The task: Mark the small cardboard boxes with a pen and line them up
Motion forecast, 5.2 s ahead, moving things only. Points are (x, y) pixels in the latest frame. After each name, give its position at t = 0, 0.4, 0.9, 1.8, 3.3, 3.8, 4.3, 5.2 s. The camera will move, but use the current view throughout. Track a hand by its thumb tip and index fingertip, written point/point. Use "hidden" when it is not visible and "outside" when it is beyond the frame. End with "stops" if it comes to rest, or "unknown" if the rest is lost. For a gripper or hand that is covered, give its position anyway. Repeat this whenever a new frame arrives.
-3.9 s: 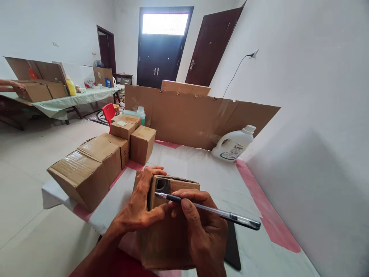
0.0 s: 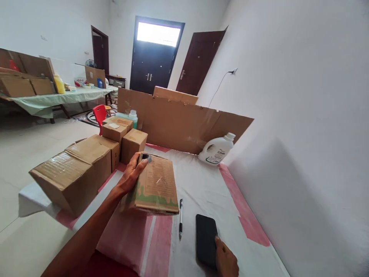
black smartphone: (206, 240) (204, 238) (209, 233) stops
cardboard box with green print: (155, 187) (152, 184) (143, 187) (166, 171) (227, 158) (222, 160) stops
small plain cardboard box: (133, 145) (133, 145) (133, 145) (133, 145) (133, 145) (133, 145) (139, 148) (152, 180)
left hand: (146, 159)/(148, 157) (151, 149)/(155, 152) (125, 171)/(131, 171) (144, 184)/(147, 179) (229, 172)/(208, 164) (173, 180)/(163, 171) (139, 164)/(130, 160) (156, 208)/(153, 182)
right hand: (216, 236)/(211, 244) (201, 226)/(207, 226) (151, 209)/(153, 195) (176, 193)/(175, 186) (229, 165)/(229, 166) (189, 152)/(188, 153) (153, 150)/(148, 152) (174, 191)/(169, 186)

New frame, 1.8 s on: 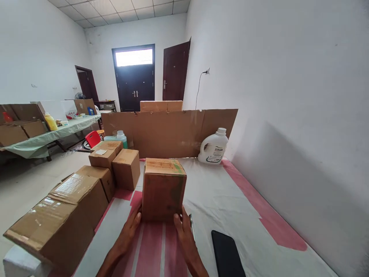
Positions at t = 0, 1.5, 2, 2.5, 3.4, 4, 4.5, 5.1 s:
black and silver pen: (192, 228) (192, 228) (192, 228) (192, 228) (192, 228) (192, 228) (192, 228) (193, 237)
cardboard box with green print: (163, 190) (227, 157) (223, 161) stops
small plain cardboard box: (126, 168) (126, 168) (126, 168) (133, 169) (149, 206) (155, 184) (141, 201) (159, 236)
left hand: (141, 213)/(145, 203) (233, 172)/(210, 168) (175, 197)/(163, 188) (134, 187)/(126, 184) (156, 242)/(147, 209) (151, 188)/(140, 166) (135, 181)/(141, 177) (153, 227)/(144, 196)
right hand: (178, 214)/(178, 205) (231, 164)/(232, 165) (184, 161)/(186, 162) (147, 168)/(143, 171) (176, 212)/(171, 206) (172, 190)/(170, 199) (150, 224)/(154, 220) (188, 248)/(192, 255)

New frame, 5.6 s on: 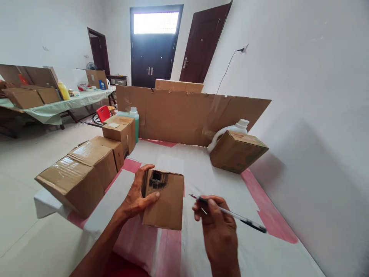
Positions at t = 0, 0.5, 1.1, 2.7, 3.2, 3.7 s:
black and silver pen: (228, 213) (198, 204) (198, 203) hidden hidden hidden
black smartphone: (221, 234) (221, 234) (221, 234) (157, 222) (154, 219) (168, 217)
small plain cardboard box: (164, 199) (162, 203) (159, 202) hidden hidden (146, 189)
right hand: (207, 201)/(204, 203) (181, 190)/(178, 193) (195, 203)/(198, 214) (170, 207)/(144, 207) (168, 204)/(140, 204) (185, 204)/(153, 205)

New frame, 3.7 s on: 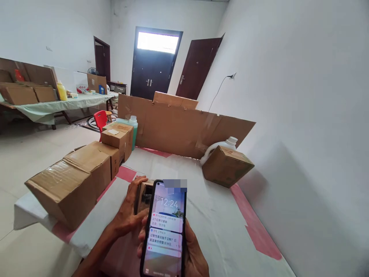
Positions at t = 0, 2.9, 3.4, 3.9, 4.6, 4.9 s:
black smartphone: (165, 229) (215, 247) stops
small plain cardboard box: (145, 199) (234, 182) stops
small taped cardboard box: (61, 192) (61, 192) (61, 192) (79, 200) (146, 195) (153, 189)
left hand: (151, 209)/(147, 180) (202, 191)/(193, 181) (42, 196)/(16, 183) (48, 213)/(61, 209) (137, 238)/(134, 205) (155, 210)/(154, 181)
right hand: (184, 216)/(151, 217) (220, 193)/(214, 193) unknown

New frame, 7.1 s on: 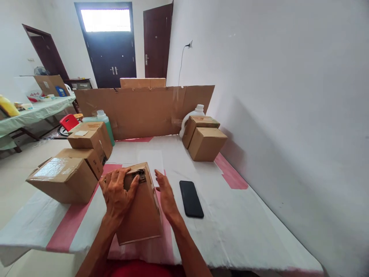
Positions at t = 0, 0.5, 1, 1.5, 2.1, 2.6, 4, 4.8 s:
black and silver pen: hidden (195, 184) (177, 180) (196, 175) (166, 201) stops
black smartphone: (191, 199) (191, 199) (191, 199) (191, 199) (188, 196) (190, 192) (152, 207) (180, 186)
small taped cardboard box: (137, 205) (140, 206) (142, 208) (141, 206) (140, 207) (138, 208) (124, 219) (137, 206)
left hand: (136, 175)/(130, 170) (154, 186)/(140, 167) (160, 187)/(145, 170) (160, 189)/(144, 170) (158, 188)/(142, 170) (160, 189)/(143, 171) (136, 182)/(142, 175) (153, 182)/(140, 167)
right hand: (156, 176)/(154, 173) (173, 185)/(175, 192) (157, 177)/(156, 179) (177, 175)/(178, 181) (184, 198)/(190, 197) (184, 195)/(199, 195) (163, 195)/(138, 201) (188, 180)/(174, 185)

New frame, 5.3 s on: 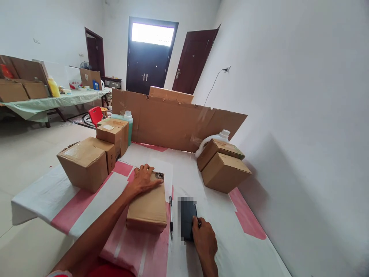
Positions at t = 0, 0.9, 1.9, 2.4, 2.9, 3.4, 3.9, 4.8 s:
small taped cardboard box: (148, 202) (146, 197) (244, 191) (235, 189) stops
small taped cardboard box: (83, 165) (83, 165) (83, 165) (83, 165) (111, 174) (146, 184) (145, 187) (140, 167)
left hand: (161, 177)/(154, 169) (118, 205)/(126, 187) (240, 211)/(227, 189) (83, 174)/(61, 160) (96, 206)/(96, 193) (134, 220)/(128, 197) (127, 195)/(128, 185) (128, 166)/(124, 156)
right hand: (197, 216)/(193, 221) (162, 211)/(166, 192) (254, 199)/(249, 194) (168, 204)/(173, 195) (122, 191)/(126, 181) (161, 199)/(161, 190) unknown

